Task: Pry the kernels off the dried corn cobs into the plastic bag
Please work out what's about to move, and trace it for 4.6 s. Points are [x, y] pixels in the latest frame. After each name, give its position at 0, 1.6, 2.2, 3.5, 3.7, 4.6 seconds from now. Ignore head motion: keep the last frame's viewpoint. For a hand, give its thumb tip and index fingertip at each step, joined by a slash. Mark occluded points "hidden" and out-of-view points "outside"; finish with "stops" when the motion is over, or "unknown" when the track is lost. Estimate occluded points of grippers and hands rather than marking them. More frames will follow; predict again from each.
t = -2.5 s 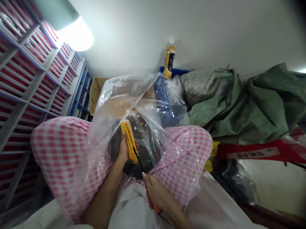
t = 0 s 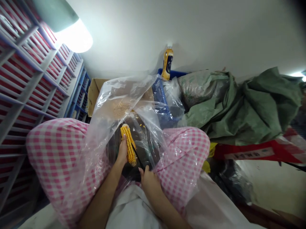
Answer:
dried yellow corn cob: [129, 145] [133, 146] [135, 146] stops
orange-handled prying tool: [142, 167] [140, 152] [143, 147] [142, 141] [143, 142] [147, 136]
left hand: [125, 136]/[134, 140] [127, 137]/[140, 140] [128, 137]/[141, 139] [131, 136]/[138, 137] [132, 137]/[138, 138] [130, 136]/[141, 140]
right hand: [142, 170]/[145, 172] [136, 153]/[133, 155] [137, 149]/[136, 149] [136, 140]/[136, 142] [137, 140]/[136, 143] [144, 135]/[140, 137]

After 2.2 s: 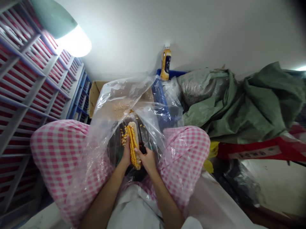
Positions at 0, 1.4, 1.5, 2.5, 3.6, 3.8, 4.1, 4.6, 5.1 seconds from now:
orange-handled prying tool: [142, 147] [142, 141] [142, 141] [147, 135] [146, 133] [145, 131] [149, 131] [149, 139] [147, 141]
left hand: [128, 137]/[141, 139] [131, 136]/[138, 137] [132, 137]/[138, 138] [130, 136]/[141, 140] [131, 136]/[142, 142] [135, 137]/[142, 142] [132, 137]/[143, 144] [130, 137]/[141, 141] [129, 135]/[138, 141]
right hand: [136, 148]/[136, 149] [135, 140]/[136, 142] [137, 140]/[136, 143] [143, 135]/[140, 137] [142, 132]/[139, 134] [139, 132]/[140, 132] [147, 130]/[142, 133] [143, 138]/[142, 140] [143, 142]/[144, 144]

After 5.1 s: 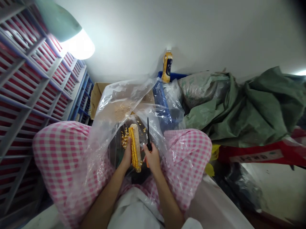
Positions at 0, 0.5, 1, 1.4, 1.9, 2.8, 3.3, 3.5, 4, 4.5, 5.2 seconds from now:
dried yellow corn cob: [135, 148] [136, 149] [137, 150] [136, 149] [131, 145] stops
orange-handled prying tool: [149, 143] [146, 157] [151, 130] [151, 129] [150, 149] [150, 199] [147, 197] [144, 197] [150, 192] [153, 189] [148, 196]
right hand: [145, 145]/[145, 146] [140, 157]/[142, 158] [140, 133]/[146, 134] [146, 131]/[146, 133] unknown

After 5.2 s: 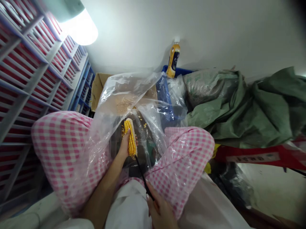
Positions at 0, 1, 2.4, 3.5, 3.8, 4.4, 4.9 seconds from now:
right hand: [147, 194]/[146, 182] [145, 188]/[145, 177] [144, 184]/[143, 175] [147, 189]/[145, 180] [144, 186]/[141, 180] [144, 186]/[140, 182] [143, 183]/[140, 195]

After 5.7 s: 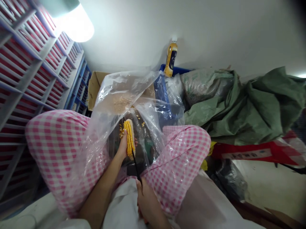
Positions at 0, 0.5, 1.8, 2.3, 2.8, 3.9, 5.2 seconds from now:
orange-handled prying tool: [140, 180] [137, 177] [135, 169] [136, 165] [136, 162] [137, 155] [141, 151]
right hand: [137, 178]/[134, 185] [134, 176]/[131, 181] [133, 166]/[130, 174] [135, 162]/[132, 170] [136, 158]/[132, 166] [136, 149]/[132, 156] [140, 146]/[139, 154]

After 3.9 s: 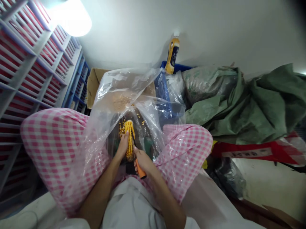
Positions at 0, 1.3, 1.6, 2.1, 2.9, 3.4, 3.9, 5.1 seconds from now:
orange-handled prying tool: [136, 155] [140, 150] [139, 151] [139, 151] [140, 149] stops
right hand: [135, 148]/[132, 155] [140, 145]/[138, 153] [138, 145]/[136, 153] [139, 143]/[137, 152] [139, 142]/[136, 150] [139, 140]/[137, 149] [140, 141]/[139, 149] [139, 143]/[138, 150]

